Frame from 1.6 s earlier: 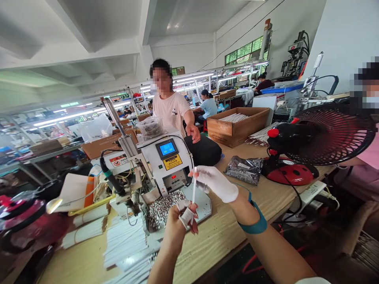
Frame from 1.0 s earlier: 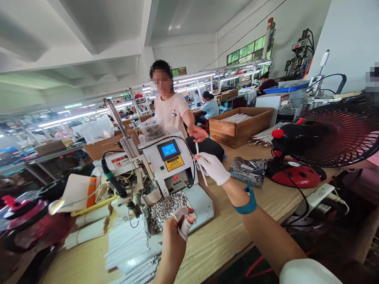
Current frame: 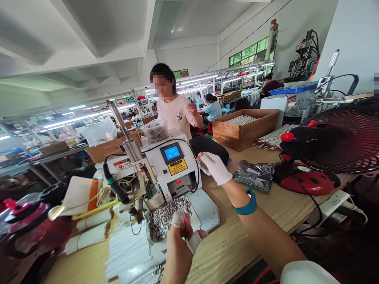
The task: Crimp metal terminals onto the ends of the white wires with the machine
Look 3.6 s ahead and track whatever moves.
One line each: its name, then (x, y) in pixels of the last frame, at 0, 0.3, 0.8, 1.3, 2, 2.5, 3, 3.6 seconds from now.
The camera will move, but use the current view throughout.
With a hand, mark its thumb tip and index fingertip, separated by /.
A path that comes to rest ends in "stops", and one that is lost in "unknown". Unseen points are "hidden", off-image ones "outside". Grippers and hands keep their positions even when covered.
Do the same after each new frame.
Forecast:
bundle of white wires with metal terminals: (147, 277) (147, 277) (147, 277) (147, 277) (147, 277) outside outside outside
left hand: (201, 225)/(192, 227) (200, 229)/(190, 245) (212, 239)/(207, 252) (220, 243)/(213, 254) (189, 269)/(186, 264) outside outside outside
right hand: (199, 152)/(198, 159) (198, 161)/(197, 166) (200, 164)/(198, 171) (202, 164)/(200, 170) (200, 168)/(198, 170) (194, 174)/(193, 175) stops

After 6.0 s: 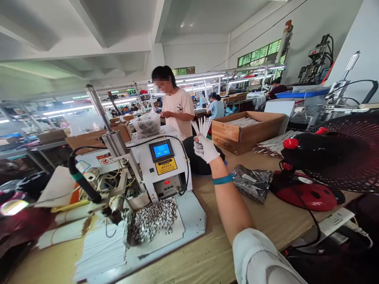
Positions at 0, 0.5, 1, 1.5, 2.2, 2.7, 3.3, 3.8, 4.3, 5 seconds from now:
bundle of white wires with metal terminals: (201, 134) (201, 133) (166, 187) outside outside outside outside outside outside outside

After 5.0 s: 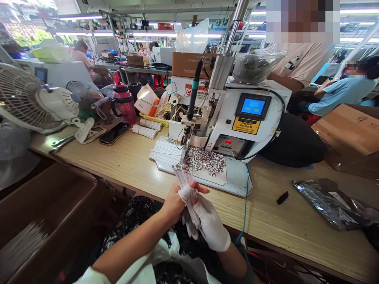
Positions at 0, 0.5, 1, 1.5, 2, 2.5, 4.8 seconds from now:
left hand: (197, 179)/(201, 191) (199, 183)/(198, 190) (195, 179)/(200, 182) (196, 182)/(196, 189) (196, 181)/(200, 188) (197, 183)/(201, 185) (199, 184)/(203, 196)
right hand: (191, 196)/(183, 200) (193, 196)/(183, 202) (198, 194)/(187, 208) (194, 195)/(189, 207) (197, 196)/(189, 205) (198, 196)/(192, 205) (200, 203)/(187, 199)

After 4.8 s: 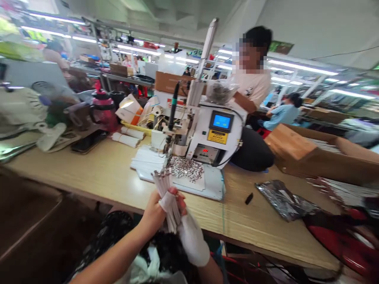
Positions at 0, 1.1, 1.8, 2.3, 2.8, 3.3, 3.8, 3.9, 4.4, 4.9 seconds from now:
bundle of white wires with metal terminals: (168, 200) (164, 202) (166, 204) (167, 206) (165, 207) (165, 207) (165, 207) (164, 207) (162, 206) (156, 208)
left hand: (178, 188)/(182, 200) (177, 188)/(182, 198) (173, 187)/(180, 200) (175, 188)/(180, 201) (174, 190)/(178, 200) (171, 190)/(173, 200) (172, 191)/(174, 201) (170, 190)/(172, 201) (165, 191)/(163, 201) (161, 195)/(160, 203)
right hand: (179, 207)/(167, 205) (168, 206)/(159, 202) (169, 206)/(157, 203) (173, 205)/(162, 202) (171, 205)/(161, 207) (172, 205)/(162, 204) (172, 205)/(162, 204) (169, 205)/(161, 201) (168, 205)/(162, 205) (165, 204)/(157, 205)

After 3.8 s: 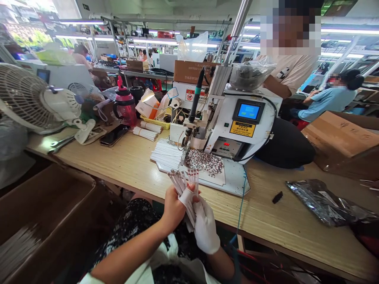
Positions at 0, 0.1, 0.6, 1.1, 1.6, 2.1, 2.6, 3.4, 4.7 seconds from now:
bundle of white wires with metal terminals: (188, 198) (187, 198) (184, 196) (180, 199) (191, 197) (197, 196) (198, 194) (201, 195) (203, 195)
left hand: (195, 184)/(196, 193) (193, 183)/(195, 193) (189, 183)/(186, 192) (185, 187)/(183, 194) (193, 185)/(193, 188) (203, 186)/(196, 193) (203, 182)/(195, 192) (207, 187)/(200, 191) (212, 186)/(207, 193)
right hand: (195, 197)/(184, 195) (192, 197)/(183, 192) (191, 196)/(184, 196) (188, 196)/(180, 196) (196, 193)/(187, 192) (202, 195)/(196, 197) (204, 194)/(197, 200) (206, 193)/(194, 191) (210, 193)/(200, 188)

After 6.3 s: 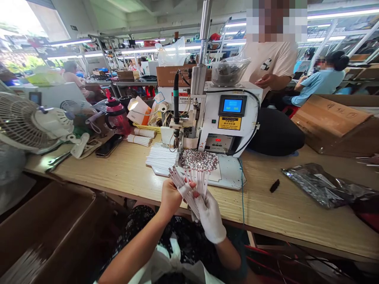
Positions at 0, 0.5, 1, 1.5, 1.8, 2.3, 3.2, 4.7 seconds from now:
single white wire: hidden hidden hidden hidden (312, 144) (310, 169) (156, 184) (156, 184)
bundle of white wires with metal terminals: (192, 193) (193, 194) (213, 192) (319, 215) (324, 216) (314, 211) (198, 183) (192, 189)
left hand: (199, 185)/(192, 190) (199, 186)/(193, 191) (217, 183)/(213, 187) (285, 150)/(285, 141) (300, 144)/(299, 145) (287, 171)/(282, 176) (190, 173)/(194, 177) (192, 177)/(187, 179)
right hand: (194, 191)/(188, 187) (200, 192)/(188, 188) (218, 190)/(206, 183) (319, 213)/(300, 220) (326, 216)/(304, 220) (310, 209)/(295, 216) (197, 186)/(195, 181) (191, 190)/(186, 186)

